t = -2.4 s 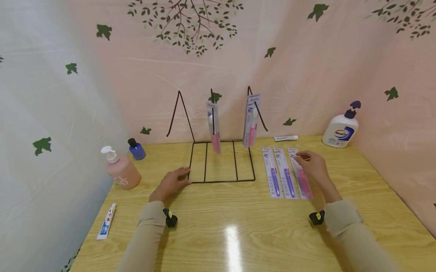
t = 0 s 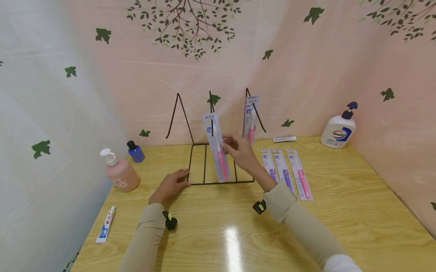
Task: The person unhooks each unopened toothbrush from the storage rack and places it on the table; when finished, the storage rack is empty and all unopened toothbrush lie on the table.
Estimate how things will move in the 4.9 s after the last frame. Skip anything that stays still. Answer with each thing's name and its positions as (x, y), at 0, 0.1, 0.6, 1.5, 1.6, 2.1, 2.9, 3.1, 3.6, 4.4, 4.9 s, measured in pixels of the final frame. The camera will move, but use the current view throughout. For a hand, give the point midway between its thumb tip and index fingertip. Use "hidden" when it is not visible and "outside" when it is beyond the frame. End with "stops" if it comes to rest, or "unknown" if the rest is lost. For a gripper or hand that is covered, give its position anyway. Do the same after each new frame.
packaged pink toothbrush: (217, 147) (218, 150) (221, 161) (246, 171) (255, 172) (296, 166) (318, 174) (317, 176) stops
right hand: (221, 141) (222, 143) (224, 154) (251, 163) (260, 163) (301, 155) (320, 162) (319, 165) (319, 166) (281, 133) (261, 126)

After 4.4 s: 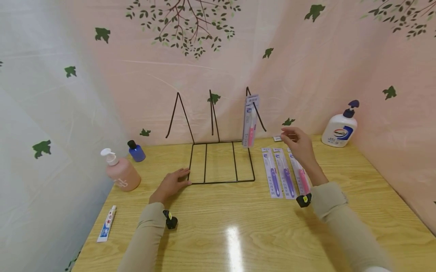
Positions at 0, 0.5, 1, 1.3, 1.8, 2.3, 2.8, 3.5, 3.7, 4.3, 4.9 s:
packaged pink toothbrush: (250, 124) (250, 124) (249, 124) (250, 128) (255, 136) (261, 144) (268, 157) (278, 167) (295, 167) (333, 168) (337, 177)
right hand: (282, 132) (261, 125) (254, 124) (256, 125) (261, 127) (266, 135) (272, 148) (284, 158) (300, 157) (336, 157) (339, 164)

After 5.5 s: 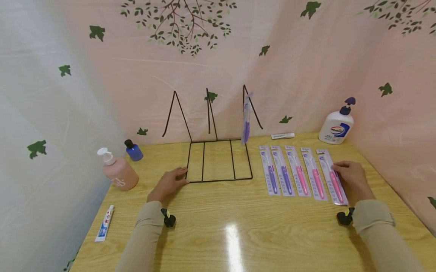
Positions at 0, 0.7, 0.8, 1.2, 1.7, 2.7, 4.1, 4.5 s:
packaged purple toothbrush: (246, 120) (246, 120) (246, 120) (246, 120) (246, 120) (250, 126) (268, 160) (277, 163)
right hand: (334, 165) (327, 148) (324, 144) (290, 127) (259, 120) (255, 118) (272, 149) (283, 152)

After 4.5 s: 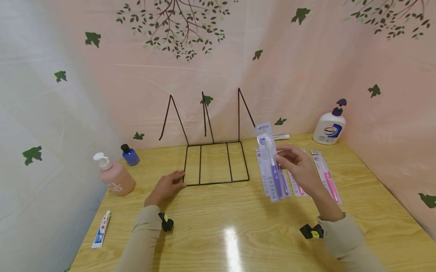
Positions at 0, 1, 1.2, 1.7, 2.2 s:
packaged purple toothbrush: (270, 162) (341, 171) (347, 175) (349, 182) (349, 183)
right hand: (277, 153) (343, 159) (349, 163) (351, 171) (350, 171)

